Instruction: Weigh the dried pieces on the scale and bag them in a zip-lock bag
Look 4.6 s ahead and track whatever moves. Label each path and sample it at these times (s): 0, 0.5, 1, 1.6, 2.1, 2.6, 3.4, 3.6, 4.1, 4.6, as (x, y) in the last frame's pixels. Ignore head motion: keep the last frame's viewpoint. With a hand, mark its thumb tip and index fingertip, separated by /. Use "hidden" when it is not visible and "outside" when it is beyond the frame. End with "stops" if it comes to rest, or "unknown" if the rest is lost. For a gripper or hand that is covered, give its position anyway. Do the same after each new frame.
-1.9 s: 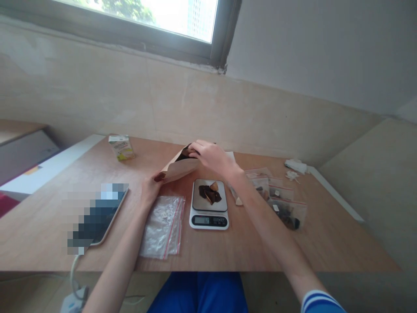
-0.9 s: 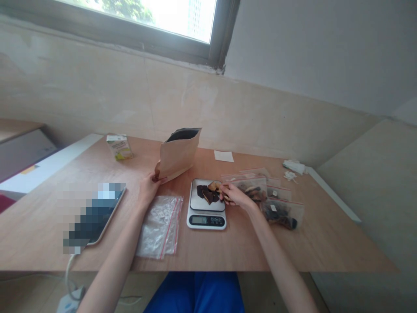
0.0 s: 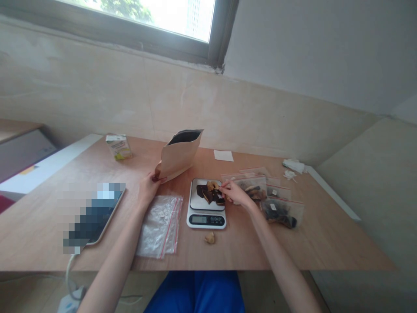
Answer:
small dark dried piece: hidden hidden (228, 214) (228, 214) (228, 214) (228, 214) (228, 214) (229, 214) (214, 198) hidden
right hand: (219, 187)/(223, 187) (220, 185)/(219, 189) (229, 189)/(224, 184) (201, 197)/(198, 191) (206, 243)/(201, 243) (215, 218)/(203, 220) (233, 211)/(226, 208) (232, 216)/(227, 213) (217, 199)/(213, 200) (220, 172)/(213, 166)

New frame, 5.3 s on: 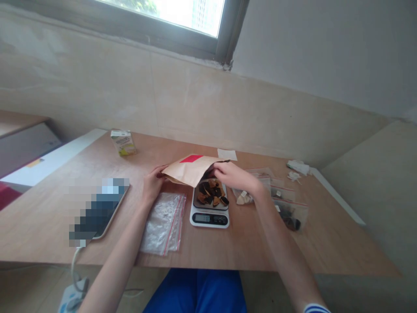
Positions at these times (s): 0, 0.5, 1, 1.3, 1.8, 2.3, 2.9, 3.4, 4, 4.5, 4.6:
brown kraft paper pouch: (191, 169) (196, 179) (189, 175) (188, 171) (189, 163) (189, 163) (188, 160) (181, 151) (175, 148) stops
small handful of dried pieces: hidden hidden hidden (210, 175) (230, 184) (222, 186) hidden hidden hidden hidden hidden
left hand: (165, 176)/(169, 167) (168, 175)/(170, 167) (164, 175)/(170, 167) (163, 176)/(169, 167) (163, 177)/(167, 167) (164, 177)/(168, 168) (167, 176)/(167, 172) (170, 175)/(166, 175) (169, 173)/(159, 164) (170, 172)/(151, 157) (169, 172)/(150, 157)

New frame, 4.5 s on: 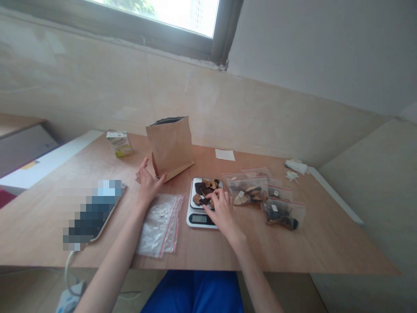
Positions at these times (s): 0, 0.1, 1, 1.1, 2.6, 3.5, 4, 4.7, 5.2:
clear zip-lock bag with red seal: (157, 224) (157, 224) (157, 224) (157, 224) (174, 205) (186, 195) (188, 194) (187, 192) (188, 190)
small dark dried piece: (210, 203) (211, 204) (237, 217) stops
left hand: (166, 173)/(147, 158) (166, 173)/(146, 158) (153, 156)/(158, 163) (172, 190)/(166, 201) (158, 203)/(155, 216) (176, 191)/(181, 189) (179, 189)/(184, 193) (177, 189)/(183, 190) (179, 187)/(185, 188)
right hand: (204, 205)/(206, 199) (205, 203)/(206, 200) (221, 235)/(213, 237) (209, 244)/(201, 247) (208, 207)/(205, 204) (215, 197)/(213, 189) (217, 187)/(216, 185) (200, 190)/(203, 177) (206, 184)/(207, 183)

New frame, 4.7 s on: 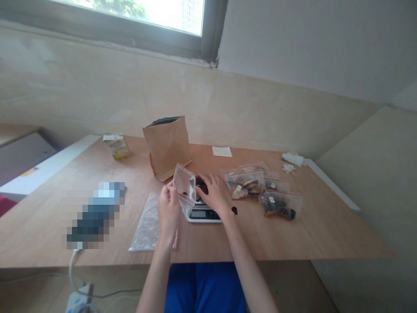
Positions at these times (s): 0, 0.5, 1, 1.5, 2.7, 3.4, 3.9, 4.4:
clear zip-lock bag with red seal: (184, 189) (186, 187) (182, 185) (171, 185) (177, 186) (163, 188) stops
pile of dried brown pieces: (203, 187) (204, 186) (192, 176) (172, 186) (178, 188) (164, 187) stops
brown dried strip: hidden hidden hidden hidden (182, 160) (182, 191) stops
left hand: (174, 186)/(181, 187) (176, 184)/(182, 185) (178, 185)/(181, 188) (158, 183)/(164, 179) (167, 186)/(173, 183) (147, 190)/(154, 185) (147, 191)/(155, 185) (149, 193)/(155, 186)
right hand: (198, 186)/(201, 174) (204, 180)/(205, 180) (186, 166)/(186, 171) (185, 159)/(176, 161) (176, 151)/(177, 160) (186, 172)/(179, 174) (181, 189)/(178, 183) (191, 168)/(192, 167)

